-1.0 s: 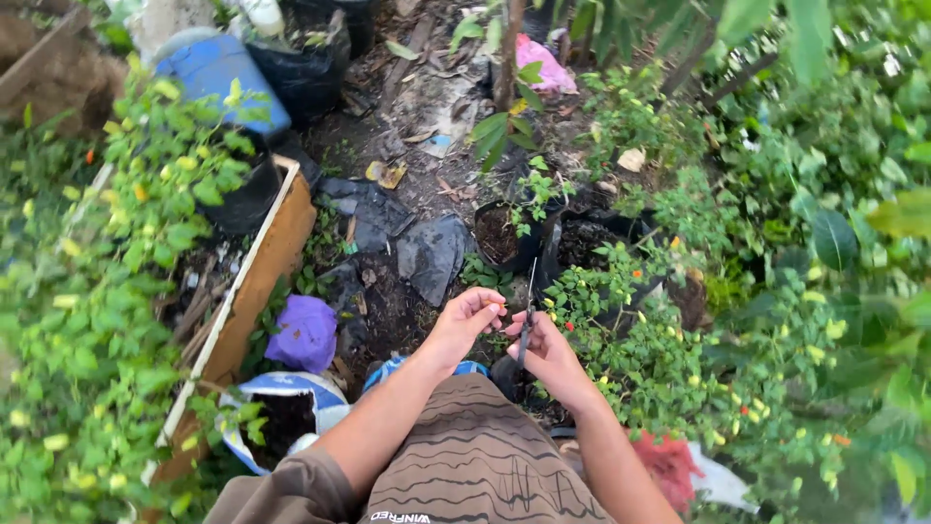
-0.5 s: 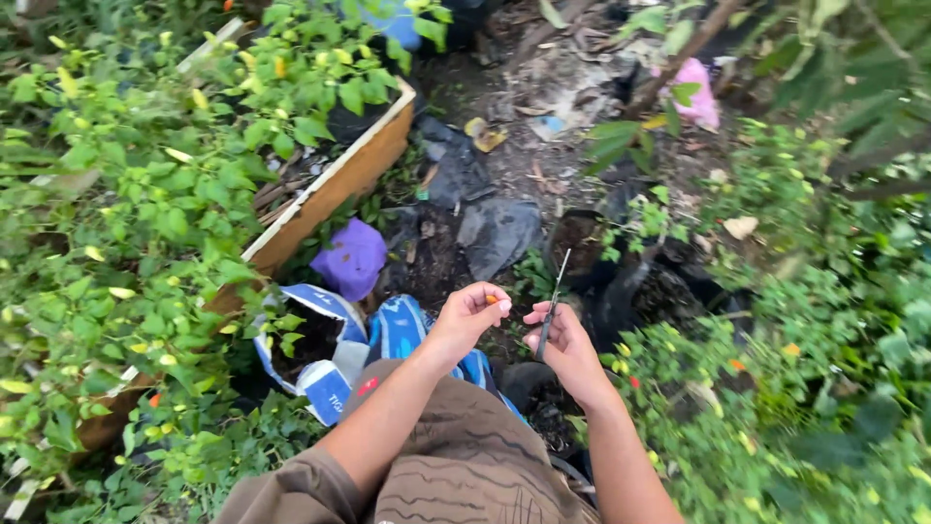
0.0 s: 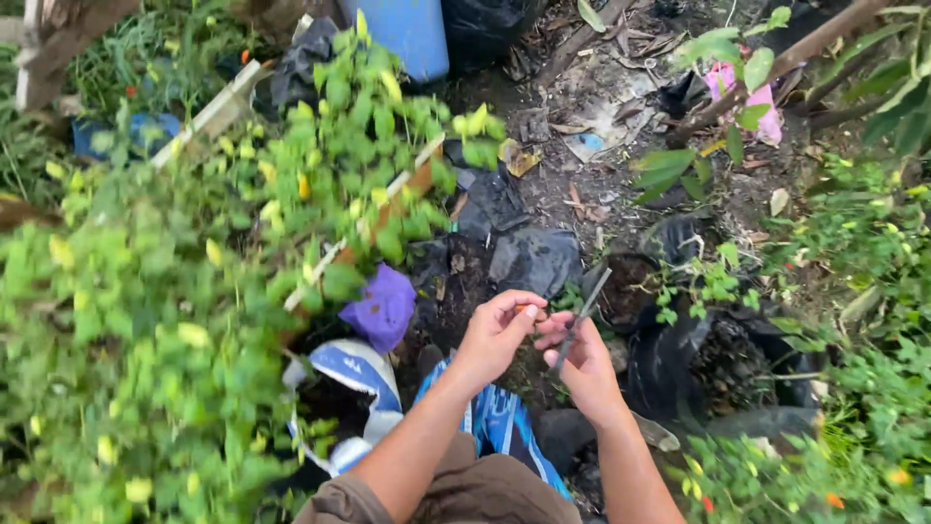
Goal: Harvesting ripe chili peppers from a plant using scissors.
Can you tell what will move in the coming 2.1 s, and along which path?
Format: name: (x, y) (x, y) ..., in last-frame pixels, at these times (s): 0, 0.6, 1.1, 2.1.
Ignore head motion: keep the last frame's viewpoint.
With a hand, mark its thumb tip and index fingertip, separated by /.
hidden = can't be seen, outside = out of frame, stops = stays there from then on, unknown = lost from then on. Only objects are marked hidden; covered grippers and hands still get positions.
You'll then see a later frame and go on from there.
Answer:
black-handled scissors: (579, 317) (586, 238) (619, 184) (615, 71)
small orange chili pepper: (524, 309) (524, 225) (575, 174) (582, 52)
left hand: (533, 310)/(543, 306) (534, 223)/(534, 195) (574, 171)/(571, 146) (584, 53)/(583, 42)
right hand: (545, 354)/(551, 320) (558, 258)/(567, 234) (594, 195)/(604, 177) (591, 87)/(600, 74)

